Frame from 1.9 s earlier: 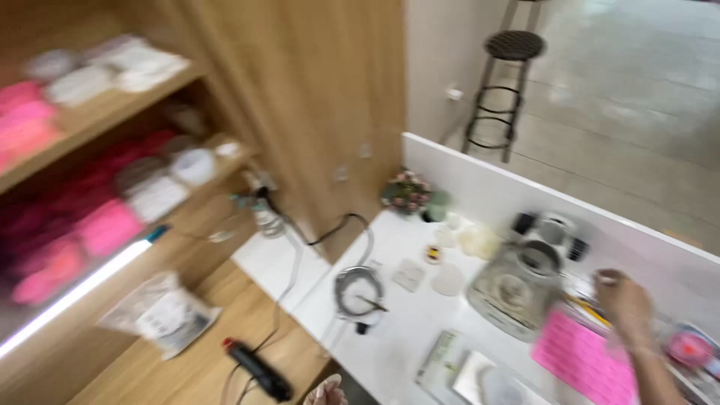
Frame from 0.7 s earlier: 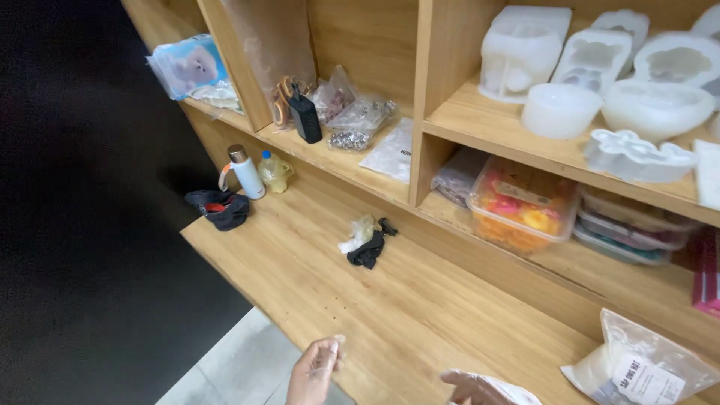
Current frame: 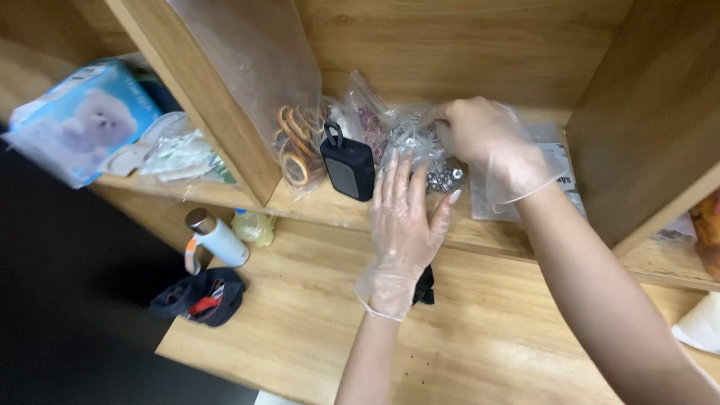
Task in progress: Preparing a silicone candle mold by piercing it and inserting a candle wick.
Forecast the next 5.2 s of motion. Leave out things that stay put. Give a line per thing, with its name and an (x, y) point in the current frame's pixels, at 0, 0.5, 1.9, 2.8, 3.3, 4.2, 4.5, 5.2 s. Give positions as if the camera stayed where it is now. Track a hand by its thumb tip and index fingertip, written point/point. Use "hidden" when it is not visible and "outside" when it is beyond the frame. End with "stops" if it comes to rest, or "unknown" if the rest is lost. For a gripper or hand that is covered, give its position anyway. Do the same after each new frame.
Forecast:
white candle wick with metal tab: hidden hidden (409, 94) (413, 195) (389, 158) (408, 171) (406, 170) (399, 171)
left hand: (451, 197)/(423, 163) (439, 189)/(408, 158) (427, 189)/(404, 165) (397, 155)/(426, 146) (389, 172)/(404, 163) (406, 183)/(409, 179) (403, 181)/(406, 177) (398, 183)/(401, 180)
right hand: (437, 125)/(427, 124) (412, 126)/(442, 130) (422, 97)/(423, 105) (423, 214)/(426, 204) (423, 130)/(419, 126) (389, 146)/(408, 141) (398, 141)/(410, 143) (405, 123)/(403, 123)

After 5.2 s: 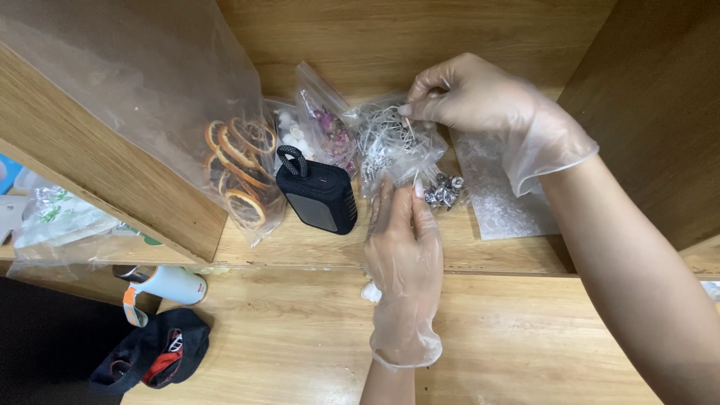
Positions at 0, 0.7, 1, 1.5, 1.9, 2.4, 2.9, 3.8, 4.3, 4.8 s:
white candle wick with metal tab: (416, 178) (400, 238) (400, 231) (374, 182) (362, 224) (377, 229) (491, 261) outside outside outside
white candle wick with metal tab: (409, 125) (422, 175) (428, 194) (426, 204) (412, 156) (400, 113) hidden hidden hidden hidden
left hand: (418, 194)/(419, 189) (392, 216)/(424, 195) (376, 191)/(413, 174) (373, 175)/(402, 147) (371, 226)/(344, 189) (378, 224)/(347, 185) (485, 257)/(430, 196) unknown
right hand: (410, 113)/(405, 112) (446, 175)/(441, 175) (440, 215)/(436, 195) (452, 219)/(438, 204) (470, 127)/(469, 117) (412, 124)/(405, 113) (507, 225)/(470, 233) outside unknown

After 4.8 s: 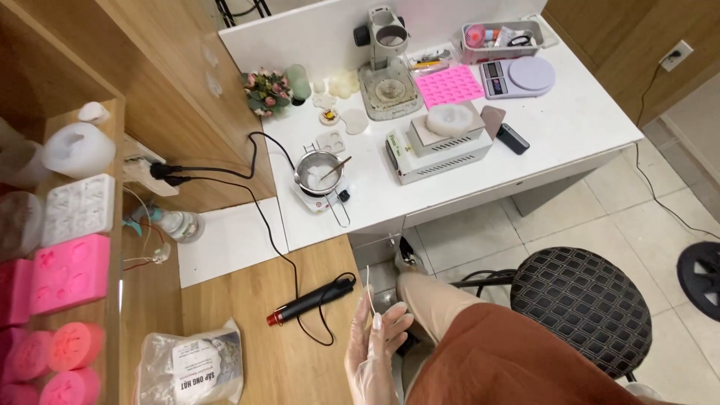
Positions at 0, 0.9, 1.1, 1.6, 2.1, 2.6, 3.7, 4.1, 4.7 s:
translucent white silicone candle mold: (449, 119) (449, 119) (449, 119) (449, 119) (449, 119) (449, 119) (427, 144) stops
white candle wick with metal tab: (370, 295) (435, 192) (454, 164) (478, 129) (492, 137) (478, 142) hidden hidden hidden
left hand: (374, 318)/(364, 297) (447, 206)/(452, 202) (462, 169)/(464, 169) (499, 124)/(497, 121) (505, 139)/(508, 141) (480, 156)/(482, 156) (415, 148)/(412, 152) stops
right hand: (508, 399)/(500, 393) (445, 199)/(438, 197) (461, 162)/(451, 156) (488, 131)/(479, 130) (489, 136)/(483, 136) (475, 137)/(470, 135) (431, 149)/(432, 146) stops

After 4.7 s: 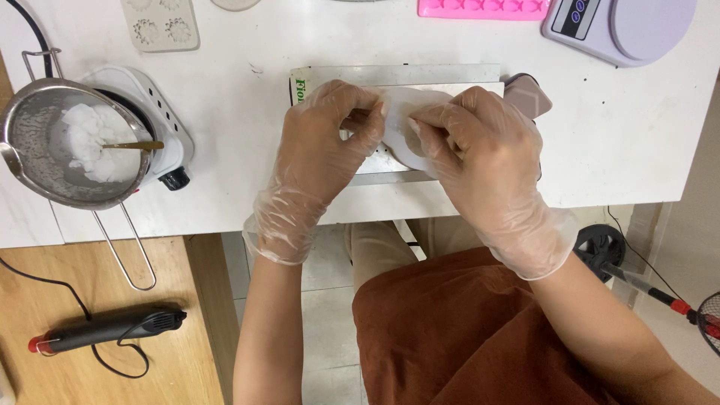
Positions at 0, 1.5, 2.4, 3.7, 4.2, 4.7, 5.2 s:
translucent white silicone candle mold: (412, 127) (408, 129) (411, 134) (404, 148) (401, 142) hidden hidden
left hand: (390, 112)/(378, 102) (377, 143)/(366, 110) (377, 147)/(373, 118) (367, 177)/(345, 149) (412, 159)/(352, 127) unknown
right hand: (415, 128)/(434, 120) (408, 132)/(419, 117) (409, 132)/(415, 120) (398, 146)/(411, 128) (426, 120)/(423, 86) unknown

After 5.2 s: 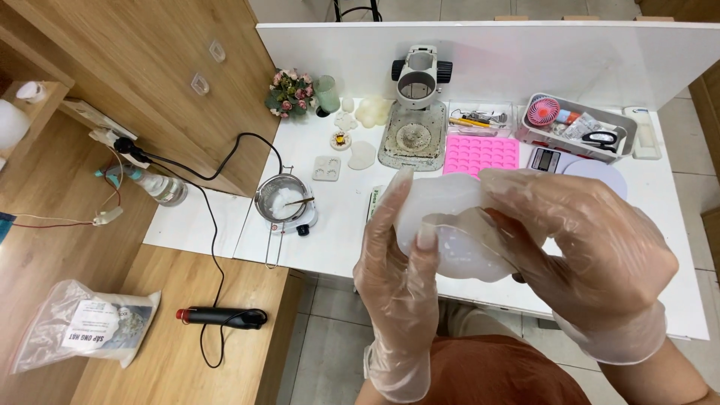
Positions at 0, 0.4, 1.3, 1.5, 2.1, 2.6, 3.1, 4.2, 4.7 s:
translucent white silicone candle mold: (456, 226) (474, 218) (477, 223) (477, 223) (475, 223) (479, 226) stops
left hand: (443, 237)/(405, 183) (437, 227)/(409, 185) (433, 260)/(408, 207) (437, 259)/(411, 207) (434, 238)/(414, 196) (436, 229)/(423, 192) (439, 223)/(427, 189) (430, 207)/(467, 176) (438, 203)/(469, 176)
right hand: (486, 224)/(510, 186) (463, 260)/(490, 222) (464, 261)/(485, 237) (466, 261)/(486, 232) (462, 253)/(473, 228) (469, 260)/(485, 226) (468, 253)/(481, 222) (472, 240)/(491, 216) (470, 236)/(488, 216)

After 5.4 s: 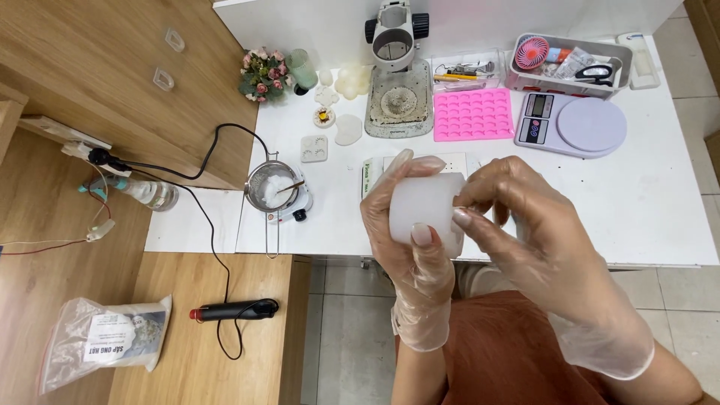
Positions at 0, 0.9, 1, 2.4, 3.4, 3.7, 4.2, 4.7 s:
left hand: (423, 229)/(405, 169) (390, 188)/(410, 156) (386, 187)/(411, 156) (397, 199)/(418, 170) (382, 196)/(414, 167) (384, 195)/(428, 164) (380, 199)/(420, 165) (382, 198)/(418, 164)
right hand: (458, 224)/(459, 206) (443, 210)/(448, 187) (441, 213)/(445, 188) (443, 220)/(449, 190) (435, 223)/(440, 196) (446, 228)/(456, 199) (439, 236)/(445, 198) (439, 237)/(441, 195)

